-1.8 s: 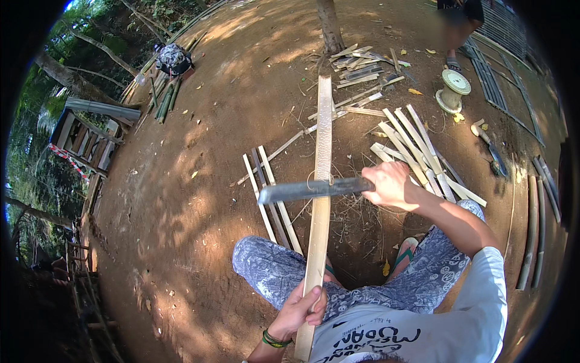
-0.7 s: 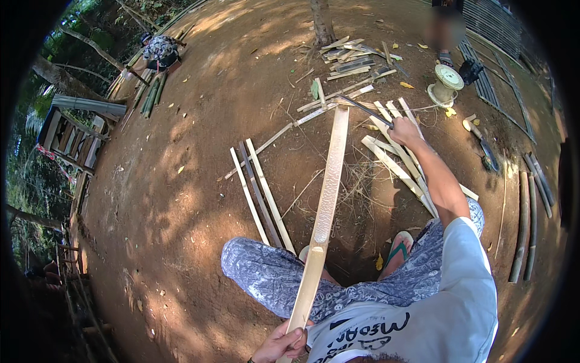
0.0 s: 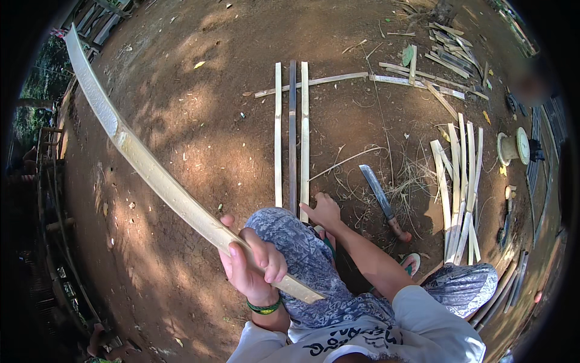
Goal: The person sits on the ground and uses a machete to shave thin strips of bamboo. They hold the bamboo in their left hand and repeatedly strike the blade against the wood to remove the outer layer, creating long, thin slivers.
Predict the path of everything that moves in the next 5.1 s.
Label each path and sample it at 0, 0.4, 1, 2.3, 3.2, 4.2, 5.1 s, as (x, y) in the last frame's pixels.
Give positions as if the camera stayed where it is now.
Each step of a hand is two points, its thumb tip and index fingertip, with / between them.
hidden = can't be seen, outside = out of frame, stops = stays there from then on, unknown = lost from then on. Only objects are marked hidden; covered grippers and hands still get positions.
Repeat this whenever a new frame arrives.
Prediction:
machete with wooden handle: (384, 204) (384, 204) (384, 204) (384, 204) (384, 204) (382, 204) (464, 164)
long green-backed bamboo slat: (150, 168) (147, 182) (150, 165) (162, 156) (163, 155) (332, 134) (397, 202)
bunch of three bamboo strips, two pale and one dark: (292, 136) (287, 130) (293, 130) (482, 141) (510, 166) hidden hidden
left hand: (224, 247)/(223, 215) (214, 248)/(205, 220) (224, 240)/(216, 210) (220, 231)/(217, 202) (217, 231)/(216, 201) (331, 232)/(350, 207) (351, 264)/(374, 265)
right hand: (303, 206)/(319, 198) (271, 197)/(293, 181) (282, 191)/(299, 185) (462, 168)/(468, 169) (503, 158)/(502, 162) (390, 237)/(395, 227) (451, 199)/(447, 204)

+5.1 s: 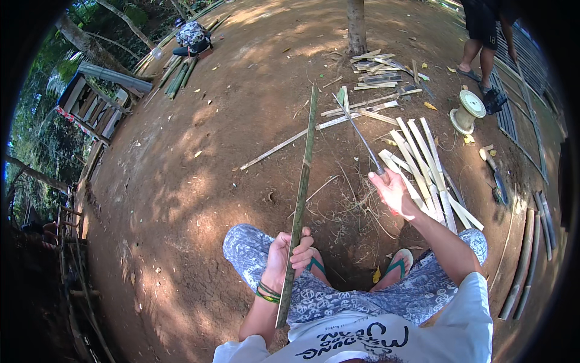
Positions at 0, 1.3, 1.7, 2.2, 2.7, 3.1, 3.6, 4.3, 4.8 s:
machete with wooden handle: (367, 147) (329, 204) (347, 165) (324, 213) (328, 211) (332, 196) (387, 130) (395, 112) (332, 200)
long green-backed bamboo slat: (303, 186) (328, 193) (331, 208) (321, 218) (320, 231) (320, 235) (320, 251) (333, 233) (330, 212)
left hand: (292, 237)/(308, 233) (319, 219)/(328, 239) (317, 238)/(325, 257) (306, 249)/(311, 269) (302, 268)/(306, 286) (297, 283)/(301, 302) (291, 311)/(292, 322) (315, 249)/(335, 255) (330, 237)/(325, 229)
right hand: (371, 176)/(377, 184) (364, 209)/(370, 204) (374, 183)/(381, 180) (359, 217)/(365, 211) (363, 214)/(368, 207) (365, 204)/(370, 198) (380, 156)/(378, 164) (377, 152)/(378, 153) (369, 211)/(374, 203)

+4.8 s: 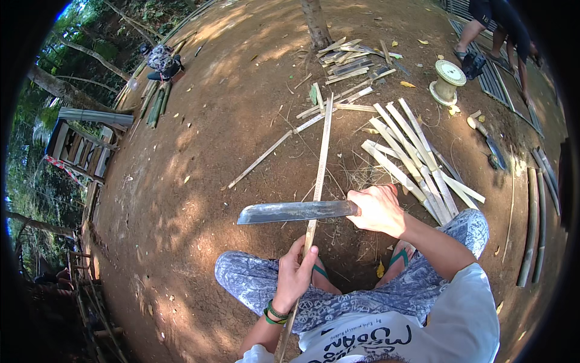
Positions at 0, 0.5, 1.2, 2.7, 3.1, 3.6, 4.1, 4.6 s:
machete with wooden handle: (310, 211) (365, 123) (337, 172) (354, 112) (368, 108) (340, 127) (364, 107) (340, 133)
long green-backed bamboo slat: (313, 222) (315, 262) (316, 252) (319, 264) (323, 279) (317, 276) (318, 276) (325, 276)
left hand: (315, 248)/(311, 239) (308, 298)/(310, 286) (315, 281)/(314, 278) (320, 291)/(311, 286) (325, 300)/(313, 294) (319, 299)/(307, 296) (320, 301)/(312, 299) (326, 297)/(315, 295)
right hand: (353, 213)/(358, 204) (393, 146)/(398, 144) (376, 180)/(379, 172) (359, 158)/(365, 156) (371, 155)/(377, 161) (356, 167)/(359, 159) (377, 145)/(383, 146) (363, 165)/(365, 160)

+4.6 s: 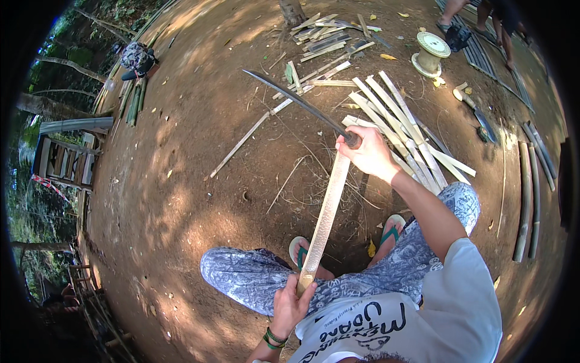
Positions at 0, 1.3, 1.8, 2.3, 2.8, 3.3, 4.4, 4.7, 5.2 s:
machete with wooden handle: (314, 113) (316, 125) (292, 159) (282, 207) (290, 163) (313, 127) (288, 207) (324, 94) (293, 135)
long green-backed bamboo slat: (312, 263) (285, 259) (274, 244) (281, 223) (283, 232) (290, 248) (277, 225) (281, 237) (304, 223)
left hand: (314, 285)/(303, 284) (291, 280)/(287, 281) (268, 254)/(286, 259) (275, 235)/(295, 241) (275, 245)/(296, 253) (280, 270)/(298, 278) (277, 244)/(290, 242) (284, 264)/(293, 260) (312, 245)/(301, 237)
right hand: (341, 145)/(344, 139) (337, 148)/(357, 144) (322, 177)/(339, 173) (311, 217)/(333, 201) (318, 184)/(338, 175) (336, 142)/(354, 139) (318, 210)/(337, 189) (343, 133)/(360, 144) (314, 183)/(322, 181)

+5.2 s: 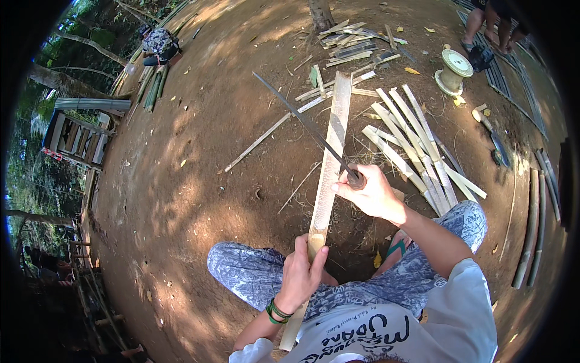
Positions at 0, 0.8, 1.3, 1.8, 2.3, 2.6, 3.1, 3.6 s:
machete with wooden handle: (319, 139) (363, 95) (302, 203) (317, 181) (369, 94) (319, 167) (351, 120) (349, 106)
long green-backed bamboo slat: (319, 227) (321, 239) (301, 216) (302, 228) (303, 259) (303, 243) (305, 261) (285, 212)
left hand: (325, 249)/(314, 240) (324, 264)/(314, 256) (303, 228)/(310, 229) (308, 255)/(302, 252) (293, 295)/(300, 294) (287, 269)/(308, 279) (291, 291)/(305, 296) (270, 227)/(309, 224)
right hand: (334, 188)/(342, 187) (363, 151)/(372, 156) (328, 219)/(356, 207) (344, 196)/(370, 185) (387, 123)/(395, 134) (348, 184)/(369, 180) (372, 139)/(390, 147) (356, 152)/(363, 158)

